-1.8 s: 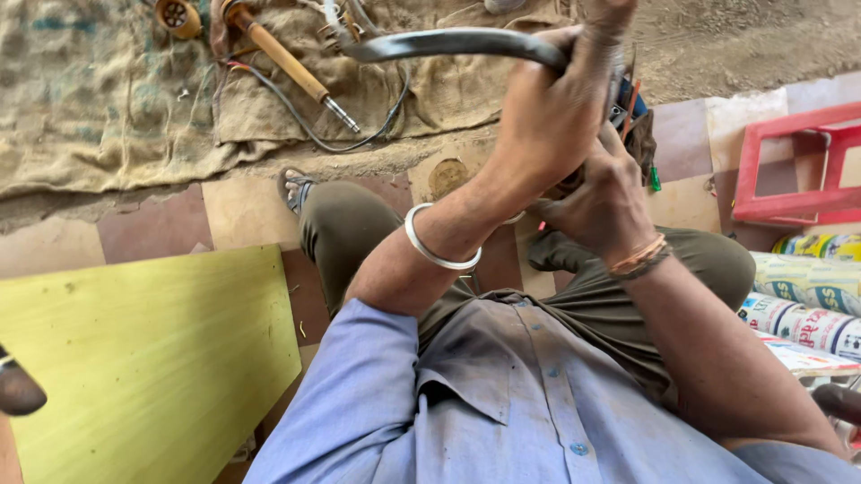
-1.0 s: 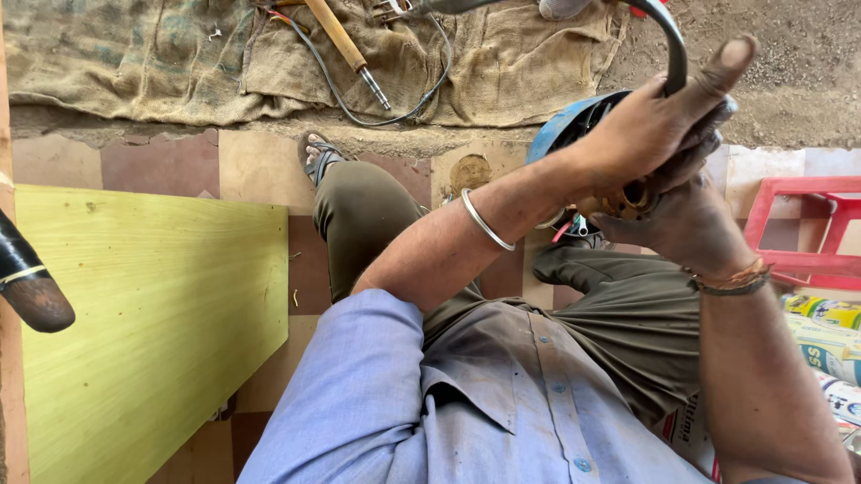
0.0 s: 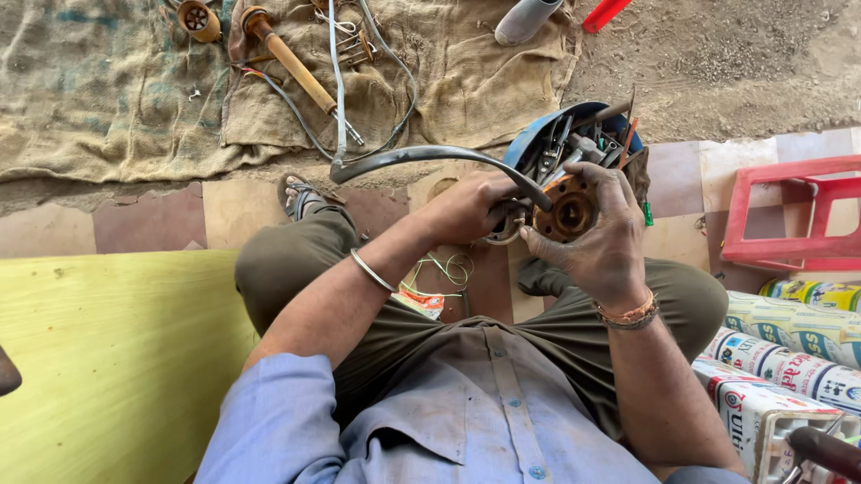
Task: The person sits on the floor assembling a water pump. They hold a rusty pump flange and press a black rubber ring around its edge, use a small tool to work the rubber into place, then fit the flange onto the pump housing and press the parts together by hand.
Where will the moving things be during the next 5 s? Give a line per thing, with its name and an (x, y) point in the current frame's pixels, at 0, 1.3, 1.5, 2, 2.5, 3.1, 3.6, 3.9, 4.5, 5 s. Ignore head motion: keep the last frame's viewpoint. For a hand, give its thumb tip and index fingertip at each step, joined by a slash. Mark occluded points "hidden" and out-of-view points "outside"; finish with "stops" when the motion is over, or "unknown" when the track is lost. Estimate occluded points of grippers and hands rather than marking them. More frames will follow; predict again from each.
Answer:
rusty round pump flange: (568, 211) (515, 211) (512, 217) (516, 202) (501, 195) (531, 207) (538, 229) (545, 233) (555, 228) (564, 224)
flat black rubber cable: (437, 152) (394, 70) (394, 52) (470, 135) (467, 236) (450, 249) (473, 305) (479, 213) (475, 184) (468, 182)
left hand: (514, 208)/(541, 191) (524, 237)/(492, 192) (518, 235)/(491, 188) (524, 199)/(499, 170) (529, 217)/(513, 162) (559, 226)/(549, 184) (546, 289)/(529, 231) (579, 181)/(574, 163) (598, 157)/(579, 152) (600, 165)/(584, 160)
right hand: (525, 230)/(569, 170) (511, 195)/(537, 159) (495, 128)/(488, 130) (552, 107)/(549, 152) (501, 173)/(531, 175) (480, 223)/(541, 162) (527, 241)/(540, 194) (515, 250)/(530, 196) (519, 218)/(558, 171) (523, 239)/(549, 190)

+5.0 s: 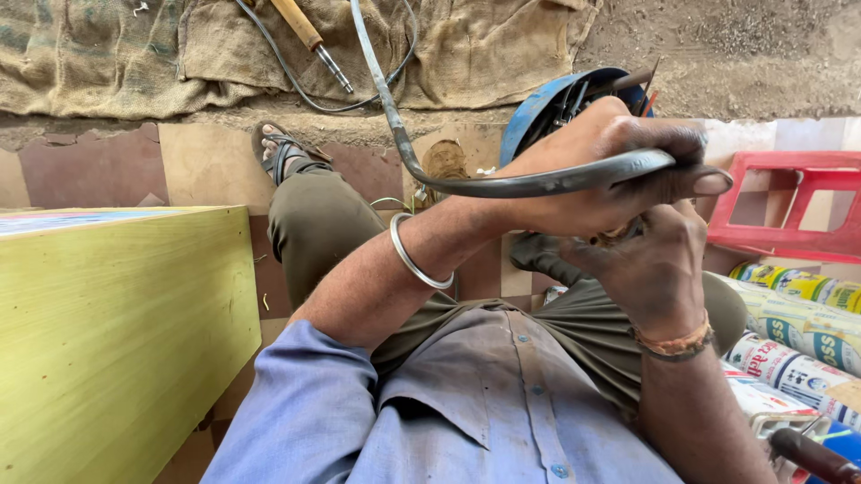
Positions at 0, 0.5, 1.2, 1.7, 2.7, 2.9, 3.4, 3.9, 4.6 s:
rusty round pump flange: (616, 234) (585, 209) (579, 210) (560, 210) hidden hidden (548, 205) (553, 215) (547, 199)
flat black rubber cable: (525, 184) (511, 149) (418, 98) (454, 91) (499, 101) (519, 108) (520, 102) (592, 156) (458, 197)
left hand: (713, 194)/(677, 177) (694, 166)/(661, 162) (630, 77)/(602, 145) (581, 86)/(571, 158) (580, 87)/(577, 187) (579, 91)/(568, 191) (555, 81)/(547, 189) (642, 119)/(573, 189) (549, 204)/(522, 177)
right hand: (564, 245)/(603, 193) (540, 232)/(581, 171) (546, 227)/(574, 188) (512, 231)/(555, 176) (521, 243)/(544, 196) (534, 233)/(548, 186) (529, 241)/(563, 171) (528, 247)/(567, 172) (536, 219)/(582, 155)

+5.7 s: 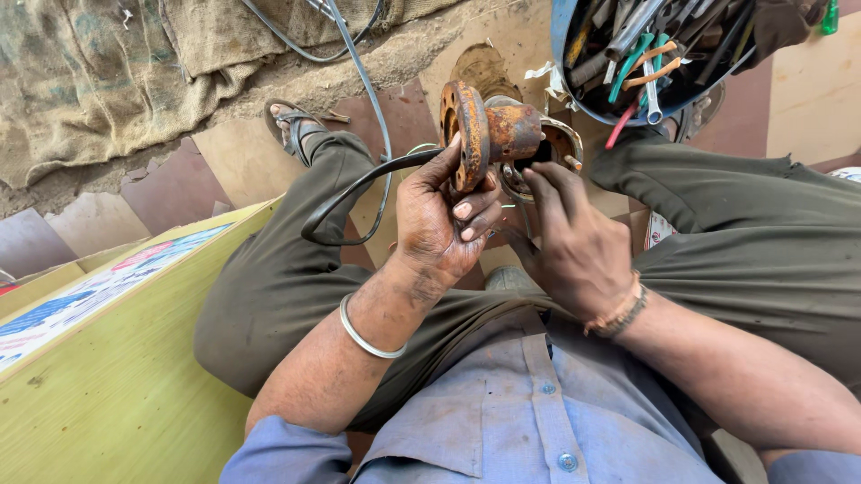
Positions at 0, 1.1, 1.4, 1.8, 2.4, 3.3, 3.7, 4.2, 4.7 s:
rusty round pump flange: (482, 133) (479, 138) (480, 141) (482, 138) (498, 155) (492, 153) (495, 144) stops
flat black rubber cable: (352, 188) (363, 187) (361, 189) (362, 186) (351, 182) (356, 182) (352, 180) (354, 170) (340, 180)
left hand: (449, 139)/(475, 159) (444, 145)/(470, 164) (448, 145)/(472, 165) (452, 140)/(480, 160) (482, 153)/(493, 147) (474, 150)/(485, 149) (477, 143)/(494, 157) (468, 141)/(490, 160) (479, 139)/(496, 161)
right hand: (509, 226)/(533, 171) (509, 211)/(520, 177) (510, 211)/(518, 187) (526, 216)/(529, 179) (614, 152)/(608, 132) (509, 213)/(516, 188) (500, 212)/(510, 181) (505, 208)/(510, 180) (562, 228)/(567, 184)

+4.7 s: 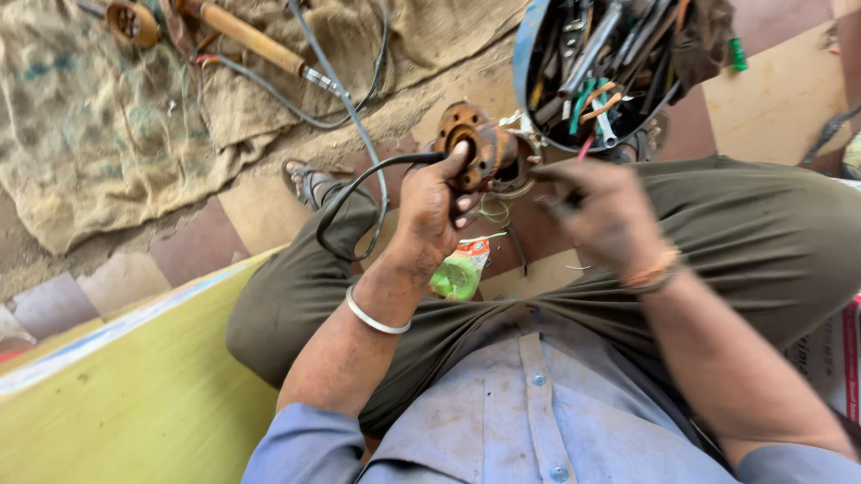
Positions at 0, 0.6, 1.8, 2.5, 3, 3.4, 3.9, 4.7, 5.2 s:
rusty round pump flange: (474, 147) (487, 158) (523, 153) (522, 167) (521, 177) (526, 174) (528, 171) (520, 165) (524, 157)
flat black rubber cable: (352, 186) (370, 193) (396, 216) (416, 187) (379, 131) (376, 139) (381, 156) (393, 167) (397, 180)
left hand: (461, 144)/(476, 162) (483, 148)/(483, 148) (523, 149)/(491, 166) (535, 105)/(519, 127) (485, 64)/(492, 158) (482, 70)/(488, 159) (478, 88)/(486, 177) (451, 98)/(486, 171) (476, 106)/(490, 166)
right hand: (535, 205)/(533, 168) (485, 207)/(491, 96) (497, 192)/(526, 120) (514, 179)/(535, 129) (486, 201)/(513, 122) (490, 192)/(511, 123) (502, 185)/(518, 117) (495, 201)/(525, 114) (509, 187)/(524, 121)

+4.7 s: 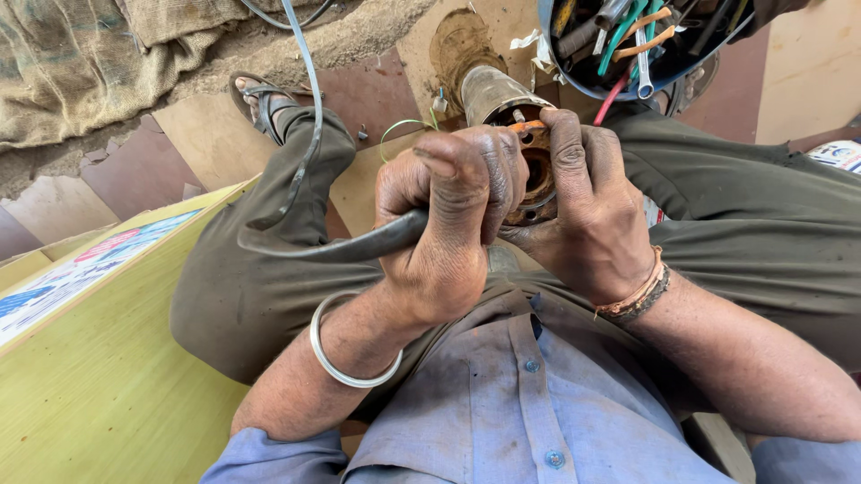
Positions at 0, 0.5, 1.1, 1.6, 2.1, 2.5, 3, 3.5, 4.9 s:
rusty round pump flange: (534, 172) (540, 160) (514, 170) (530, 152) (529, 164) (531, 165) (538, 153) (535, 153) (531, 154)
flat black rubber cable: (343, 250) (349, 269) (373, 277) (410, 286) (419, 287) (406, 274) (403, 275) (407, 274) (406, 269)
left hand: (444, 159)/(490, 234) (487, 188)/(497, 229) (469, 201)/(471, 106) (522, 190)/(504, 172) (516, 192)/(519, 161) (528, 191)/(514, 163) (516, 191)/(507, 150) (517, 188)/(517, 151) (519, 175)/(518, 149)
right hand: (493, 209)/(553, 104) (515, 191)/(550, 112) (485, 216)/(533, 106) (501, 184)/(540, 106) (509, 182)/(547, 101) (503, 196)/(551, 96) (498, 190)/(557, 97) (492, 199)/(540, 103) (518, 192)/(546, 98)

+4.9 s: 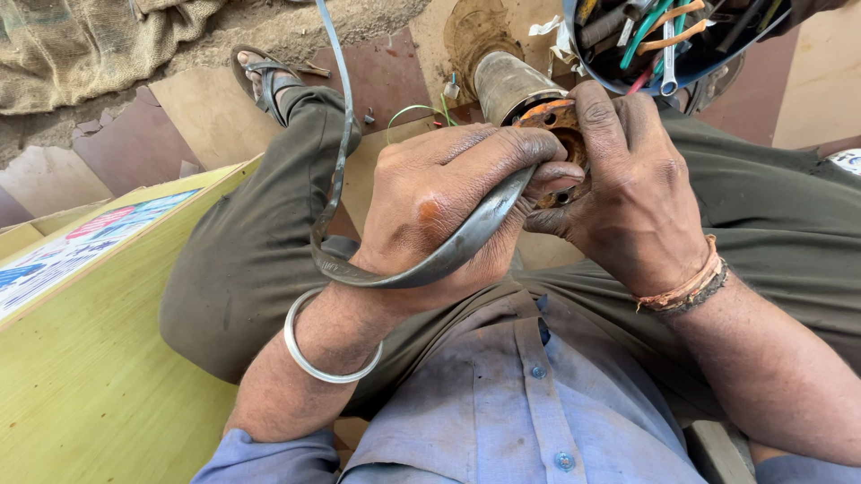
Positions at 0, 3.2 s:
right hand: (539, 190)/(579, 91) (578, 152)/(581, 138)

